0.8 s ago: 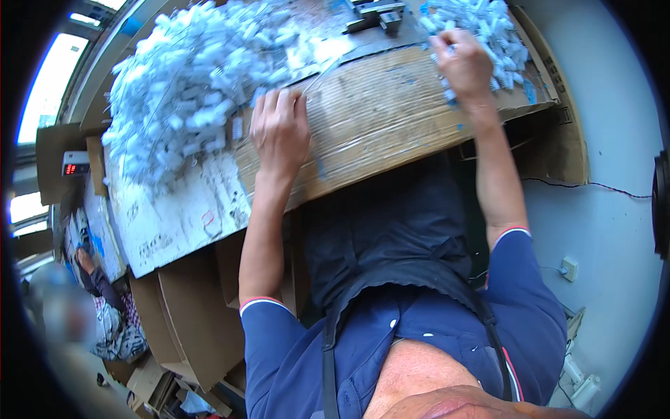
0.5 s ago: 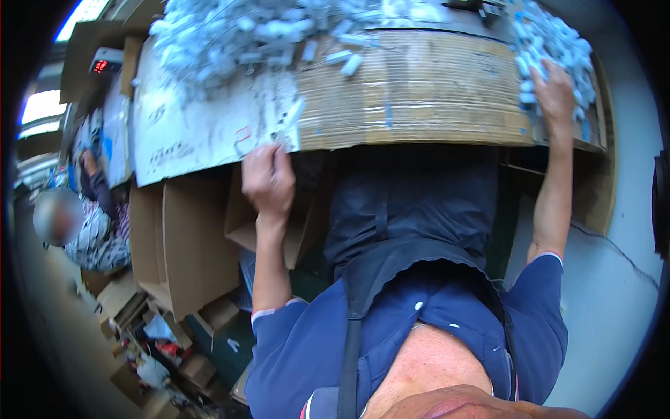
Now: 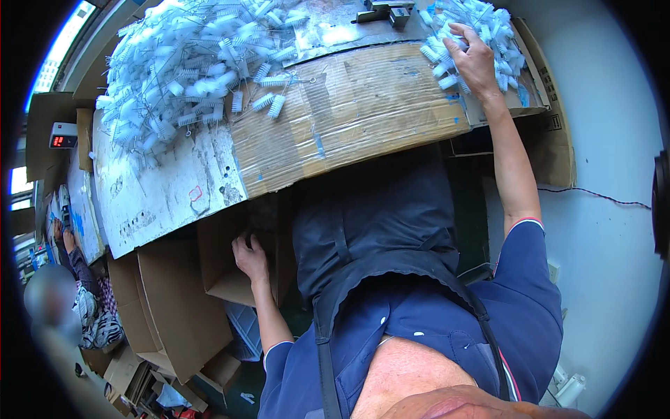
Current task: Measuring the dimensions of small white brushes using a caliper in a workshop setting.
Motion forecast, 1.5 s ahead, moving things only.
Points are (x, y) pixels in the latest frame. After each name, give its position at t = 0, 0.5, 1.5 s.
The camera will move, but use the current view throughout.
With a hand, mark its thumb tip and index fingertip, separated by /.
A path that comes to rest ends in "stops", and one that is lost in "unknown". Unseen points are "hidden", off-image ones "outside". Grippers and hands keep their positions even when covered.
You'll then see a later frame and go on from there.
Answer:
left hand: (251, 235)/(247, 232) (334, 191)/(337, 187) (436, 69)/(426, 47)
right hand: (445, 40)/(449, 28) (469, 56)/(459, 37) (463, 38)/(461, 32)

